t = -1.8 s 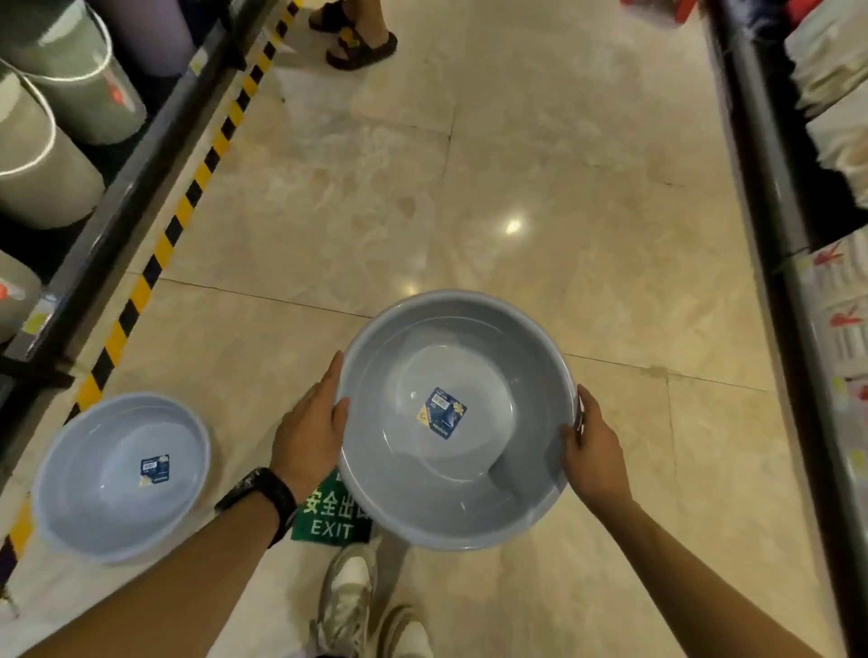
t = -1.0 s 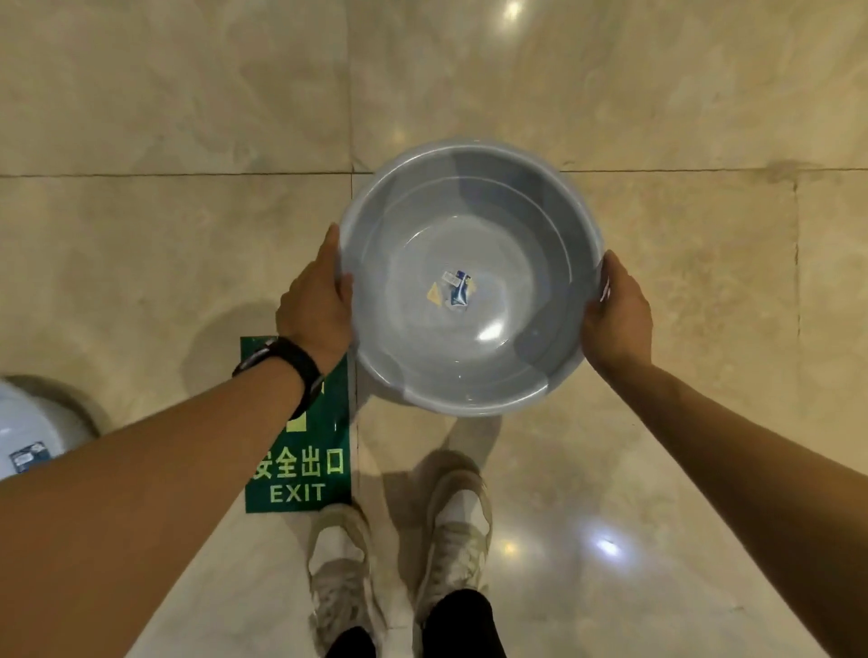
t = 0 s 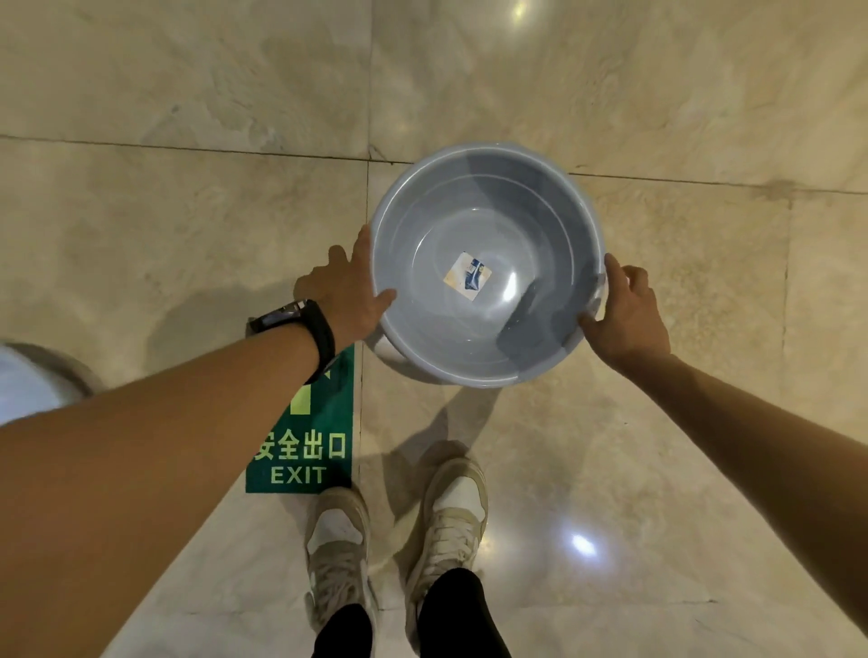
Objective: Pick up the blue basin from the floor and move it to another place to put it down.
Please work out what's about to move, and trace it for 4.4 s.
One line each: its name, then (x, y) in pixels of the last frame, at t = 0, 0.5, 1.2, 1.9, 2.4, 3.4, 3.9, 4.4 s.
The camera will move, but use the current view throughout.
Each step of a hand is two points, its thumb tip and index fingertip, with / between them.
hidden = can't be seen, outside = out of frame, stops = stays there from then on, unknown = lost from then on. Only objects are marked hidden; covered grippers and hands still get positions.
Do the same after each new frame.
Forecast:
blue plastic basin: (487, 265) (426, 280) stops
blue plastic basin: (27, 384) (27, 384) (27, 384) (27, 384) (27, 384) outside outside outside

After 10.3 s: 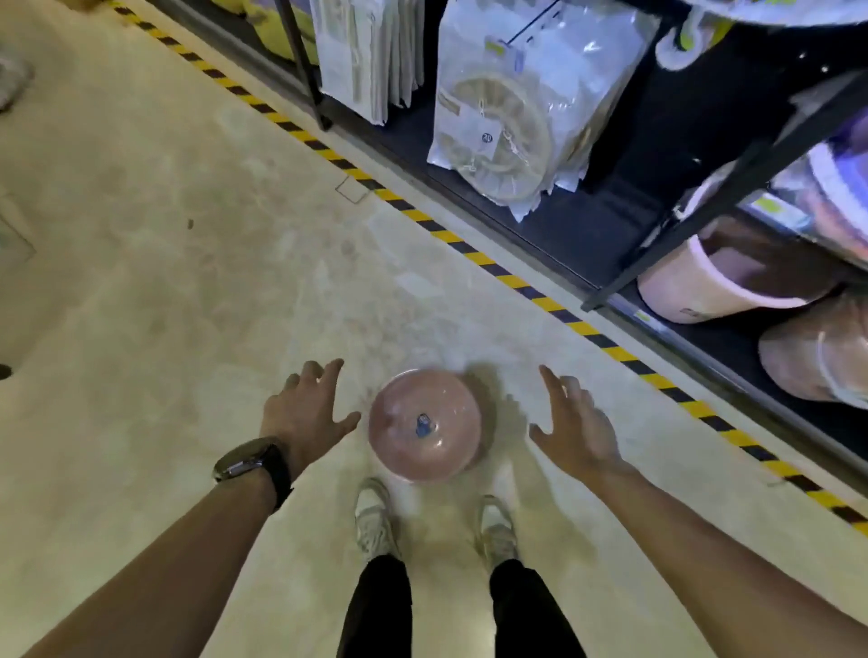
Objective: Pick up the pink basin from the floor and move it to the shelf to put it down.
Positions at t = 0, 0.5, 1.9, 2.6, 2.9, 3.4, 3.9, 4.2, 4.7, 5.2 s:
pink plastic basin: (425, 425) (425, 425) (538, 355) outside hidden hidden hidden hidden hidden outside
left hand: (360, 407)/(336, 353) (373, 417)/(363, 384) (455, 299)/(456, 279) outside outside unknown
right hand: (527, 422)/(546, 364) (467, 441)/(481, 410) (640, 410)/(660, 390) outside unknown

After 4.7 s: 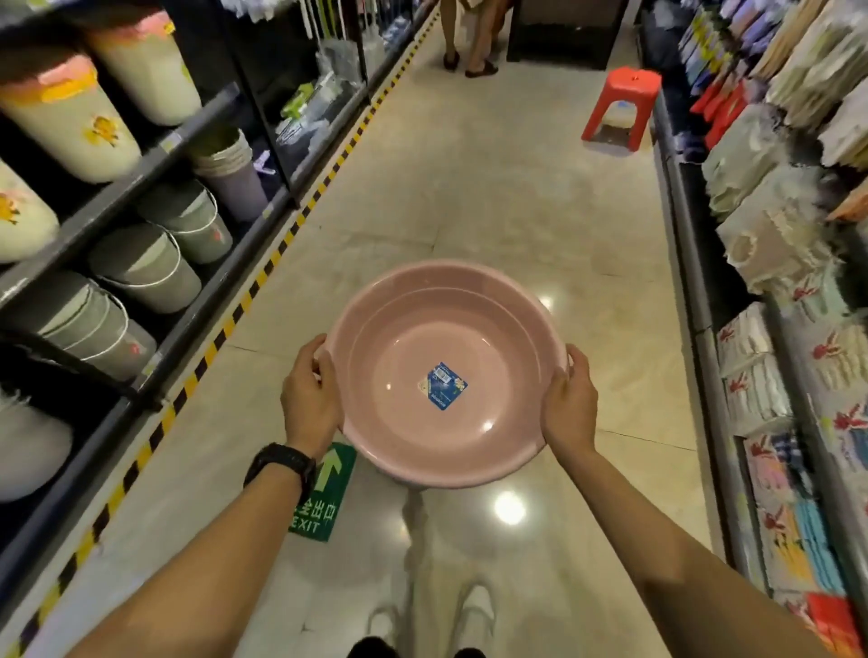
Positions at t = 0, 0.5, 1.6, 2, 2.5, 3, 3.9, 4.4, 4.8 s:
blue plastic basin: hidden hidden hidden hidden hidden (366, 329) (194, 265) outside hidden
blue plastic basin: hidden hidden hidden hidden hidden (401, 383) (231, 319) outside outside
pink plastic basin: (446, 373) (415, 368) (415, 419) (417, 421) (395, 373) (338, 261) (73, 156) outside hidden
pink plastic basin: hidden hidden hidden hidden hidden hidden (254, 338) (30, 535) outside
left hand: (321, 349)/(328, 336) (347, 358)/(349, 352) (372, 435)/(366, 431) (379, 437)/(369, 429) (342, 384)/(337, 375) (256, 286)/(240, 276) outside unknown
right hand: (563, 371)/(567, 347) (478, 365)/(483, 356) (460, 413)/(464, 414) (458, 411)/(461, 402) (447, 354)/(447, 347) (413, 239)/(407, 228) (219, 89)/(192, 67) outside unknown

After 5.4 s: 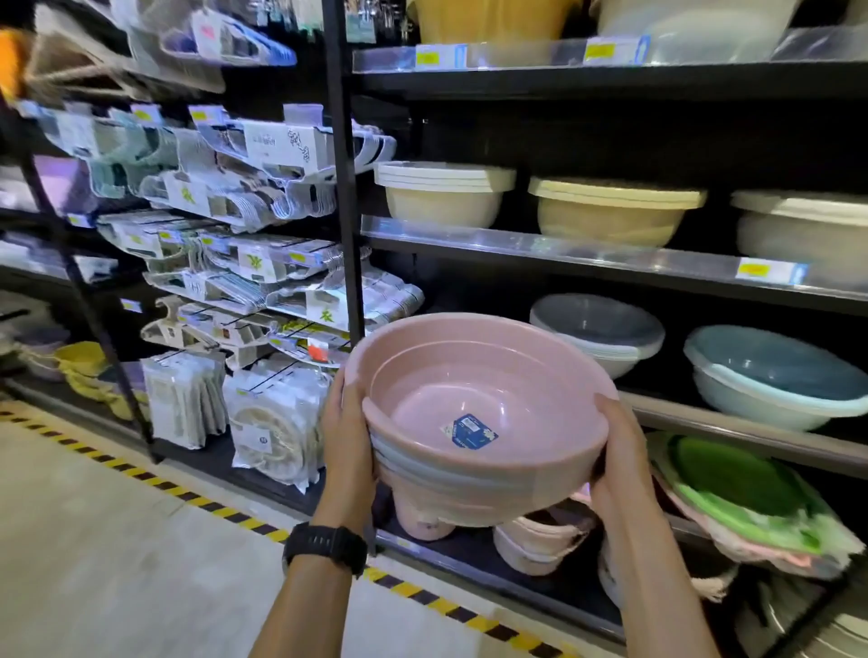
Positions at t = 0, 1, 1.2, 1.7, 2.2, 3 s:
blue plastic basin: (475, 488) (433, 340) (440, 334) (447, 333) (445, 346) (438, 324)
blue plastic basin: (475, 478) (434, 336) (441, 330) (448, 329) (446, 343) (439, 320)
pink plastic basin: (479, 400) (443, 301) (449, 301) (453, 311) (452, 315) (446, 297)
pink plastic basin: (475, 509) (431, 344) (439, 338) (445, 338) (444, 349) (437, 328)
left hand: (361, 376)/(372, 359) (384, 288)/(384, 280) (393, 280)/(393, 281) (400, 290)/(406, 298) (406, 297)/(405, 300) (432, 319)/(396, 300)
right hand: (594, 397)/(588, 395) (500, 300)/(504, 293) (503, 302)/(503, 303) (507, 312)/(509, 315) (501, 326)/(497, 330) (442, 329)/(492, 317)

